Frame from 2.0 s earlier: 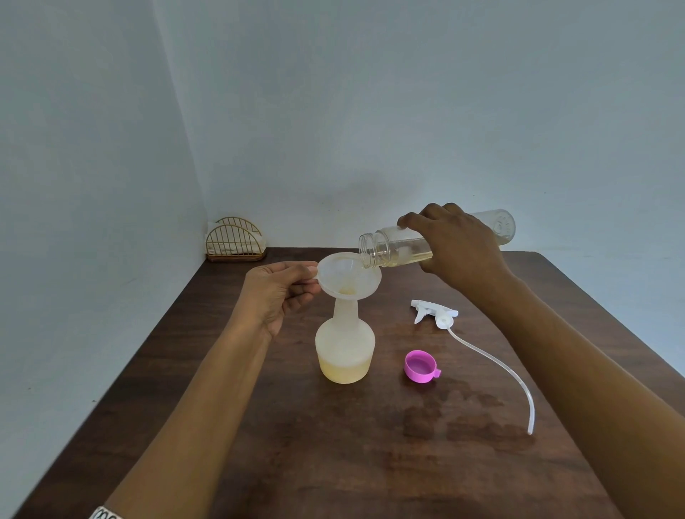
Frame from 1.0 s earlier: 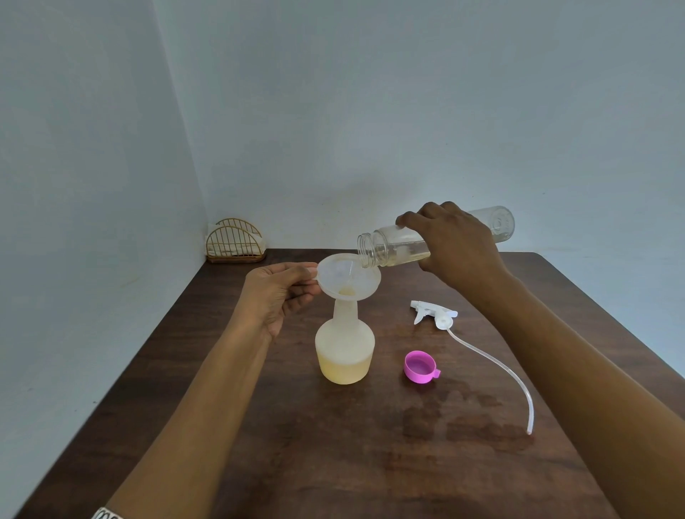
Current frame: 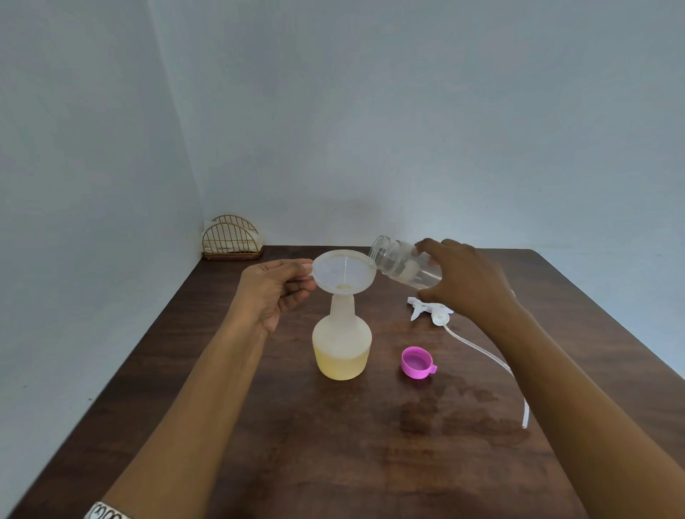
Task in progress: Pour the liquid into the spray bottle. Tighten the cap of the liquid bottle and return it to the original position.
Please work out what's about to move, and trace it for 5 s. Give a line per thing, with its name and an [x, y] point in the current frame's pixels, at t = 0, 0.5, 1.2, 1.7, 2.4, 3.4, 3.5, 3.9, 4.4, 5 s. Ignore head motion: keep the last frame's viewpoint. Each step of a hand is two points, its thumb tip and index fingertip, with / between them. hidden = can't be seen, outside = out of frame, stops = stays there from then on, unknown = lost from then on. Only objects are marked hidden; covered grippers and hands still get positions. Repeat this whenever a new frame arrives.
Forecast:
clear plastic liquid bottle: [433, 274] [425, 279] [432, 271] [331, 343] [295, 372] [295, 379] [293, 380] [297, 377] [294, 381] [293, 383]
pink bottle cap: [417, 363] [417, 363] [417, 363] [411, 364] [403, 366] [281, 304] [283, 309] [287, 318] [285, 330] [290, 326]
left hand: [309, 266]/[312, 263] [309, 266]/[312, 263] [315, 260]/[313, 261] [287, 336]/[273, 288] [327, 399]/[290, 337] [325, 396]/[292, 336] [325, 397]/[293, 336] [327, 396]/[297, 339] stops
right hand: [418, 292]/[414, 251] [412, 298]/[412, 255] [404, 279]/[418, 239] [297, 359]/[334, 298] [414, 359]/[402, 342] [266, 320]/[285, 273] [273, 330]/[293, 287] [289, 341]/[261, 298] [241, 336]/[301, 306] [240, 313]/[305, 297]

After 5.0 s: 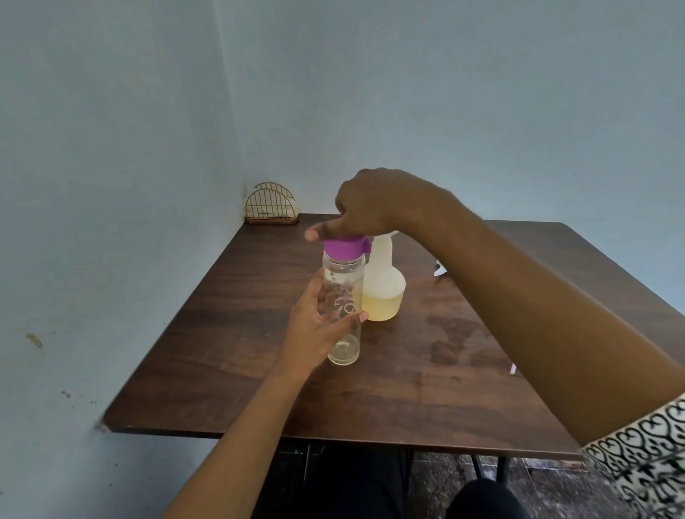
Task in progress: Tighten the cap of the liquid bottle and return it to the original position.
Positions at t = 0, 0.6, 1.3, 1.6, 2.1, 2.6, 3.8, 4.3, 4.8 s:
clear plastic liquid bottle: [344, 303] [344, 303] [343, 303] [343, 303] [344, 303] [344, 302] [303, 193] [307, 181] [305, 175]
pink bottle cap: [346, 247] [343, 244] [341, 243] [342, 246] [344, 254] [340, 251] [304, 157] [308, 146] [305, 145]
left hand: [369, 316]/[347, 270] [370, 316]/[348, 271] [368, 316]/[348, 273] [368, 317]/[348, 274] [370, 314]/[345, 272] [373, 314]/[339, 270] [277, 263]/[262, 249] stops
right hand: [306, 232]/[357, 226] [315, 212]/[329, 218] [337, 258]/[320, 235] [305, 215]/[356, 225] [316, 241]/[344, 232] [310, 224]/[350, 234] [292, 216]/[312, 203] [297, 203]/[318, 192] [276, 178]/[288, 157]

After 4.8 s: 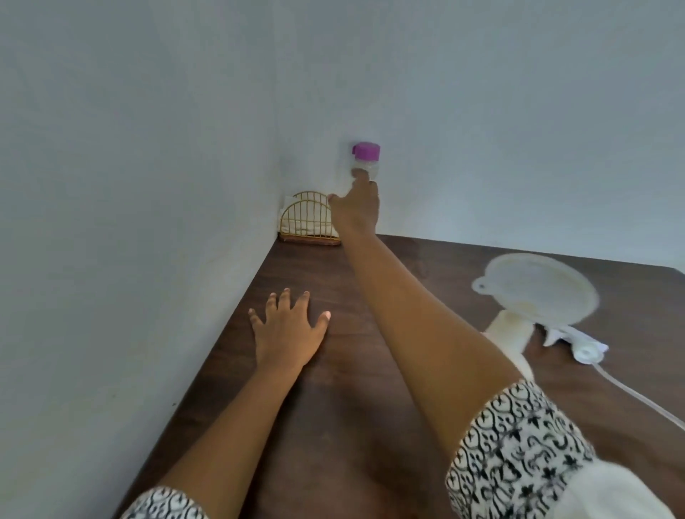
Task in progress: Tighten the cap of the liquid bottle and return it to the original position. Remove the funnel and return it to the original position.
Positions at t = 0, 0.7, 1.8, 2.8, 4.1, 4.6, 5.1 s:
white plastic funnel: [537, 290] [537, 290] [512, 280] [531, 266] [538, 240] [423, 360] [406, 392]
translucent spray bottle: [511, 353] [485, 372] [488, 372] [491, 375] [502, 377] stops
left hand: [328, 310]/[305, 288] [530, 365]/[489, 321] [520, 365]/[479, 330] [519, 364]/[477, 330] [490, 346]/[447, 297] [289, 345]/[294, 328] [288, 343]/[294, 328]
right hand: [334, 197]/[351, 169] [477, 289]/[442, 287] [546, 246]/[576, 259] [573, 237]/[604, 256] [582, 210]/[596, 227] [366, 351]/[359, 340] [345, 430]/[355, 430]

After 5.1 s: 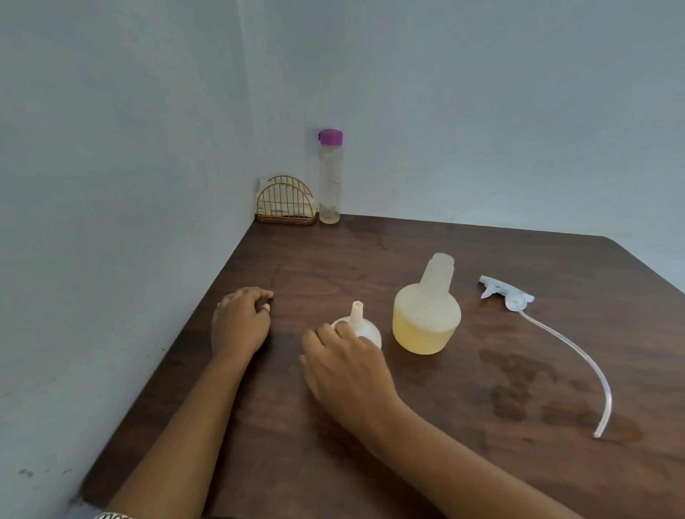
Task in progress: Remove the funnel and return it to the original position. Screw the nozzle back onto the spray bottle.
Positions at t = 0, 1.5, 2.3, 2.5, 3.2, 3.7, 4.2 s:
white plastic funnel: [359, 331] [359, 217] [368, 220] stops
white spray nozzle with tube: [508, 293] [508, 293] [508, 293] [508, 293] [512, 293] [544, 249] [591, 200]
left hand: [263, 302]/[268, 290] [304, 284]/[289, 260] [314, 304]/[310, 287] [377, 344]/[383, 337] [621, 401]/[608, 404] [585, 344]/[590, 344] [464, 210]/[472, 207]
right hand: [306, 359]/[315, 359] [353, 219]/[372, 209] [446, 203]/[449, 183] [557, 268]/[558, 260] [508, 294]/[528, 294] [542, 249]/[535, 266] [571, 199]/[570, 202]

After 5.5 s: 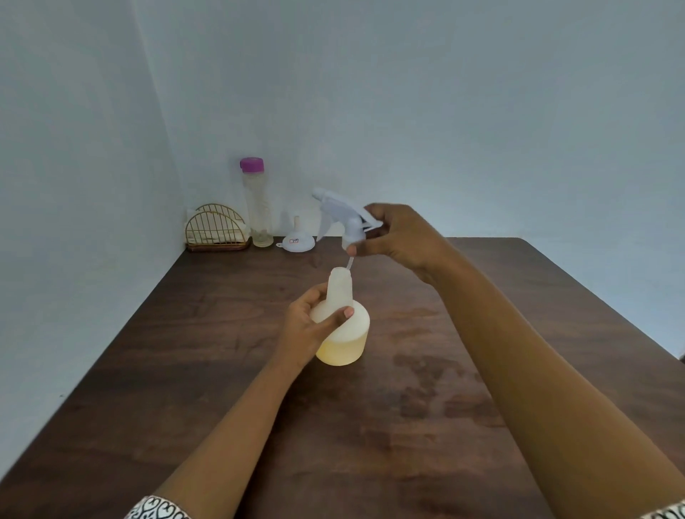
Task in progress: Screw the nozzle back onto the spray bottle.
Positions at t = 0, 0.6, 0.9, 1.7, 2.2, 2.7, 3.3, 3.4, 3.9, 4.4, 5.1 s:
white spray nozzle with tube: [347, 215] [330, 250] [334, 248] [336, 247] [344, 251] stops
left hand: [355, 308]/[343, 282] [352, 317]/[341, 293] stops
right hand: [348, 254]/[350, 230] [337, 284]/[333, 265] [337, 285]/[335, 265] [342, 283]/[330, 265] [322, 280]/[345, 262] [332, 276]/[341, 256] [341, 277]/[330, 263] [344, 277]/[328, 263] [324, 276]/[340, 262] [344, 282]/[334, 265] [317, 274]/[353, 273]

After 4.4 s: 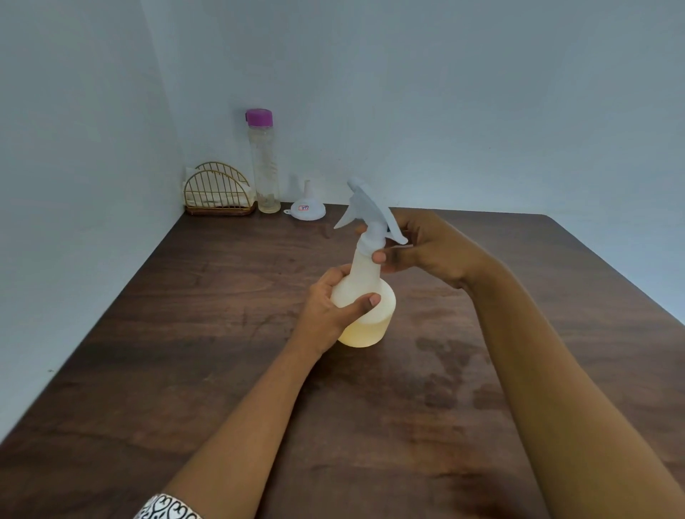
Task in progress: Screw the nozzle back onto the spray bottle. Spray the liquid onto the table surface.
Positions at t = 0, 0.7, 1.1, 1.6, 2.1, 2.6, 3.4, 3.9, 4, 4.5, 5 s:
translucent spray bottle: [364, 305] [361, 304] [364, 303] [363, 304] [363, 304] [362, 300] [377, 317] [511, 408] [548, 441] [646, 503] [655, 491]
white spray nozzle with tube: [371, 215] [374, 218] [373, 216] [374, 216] [381, 218] [387, 220] [408, 234] [493, 268] [505, 291] [526, 349] [515, 353]
left hand: [381, 295]/[366, 267] [382, 295]/[361, 270] [382, 295]/[366, 268] [381, 295]/[366, 268] [382, 298]/[366, 268] [392, 303]/[364, 269] [410, 338]/[361, 281] [319, 342]/[309, 318] [318, 343]/[308, 321] [299, 337]/[303, 322] [291, 333]/[301, 316]
right hand: [371, 256]/[360, 237] [341, 246]/[383, 247] [362, 255]/[368, 238] [358, 249]/[368, 232] [358, 254]/[358, 242] [355, 243]/[363, 249] [369, 247]/[409, 239] [465, 299]/[452, 289] [479, 321]/[466, 319] [509, 375]/[507, 379] [504, 375]/[498, 375]

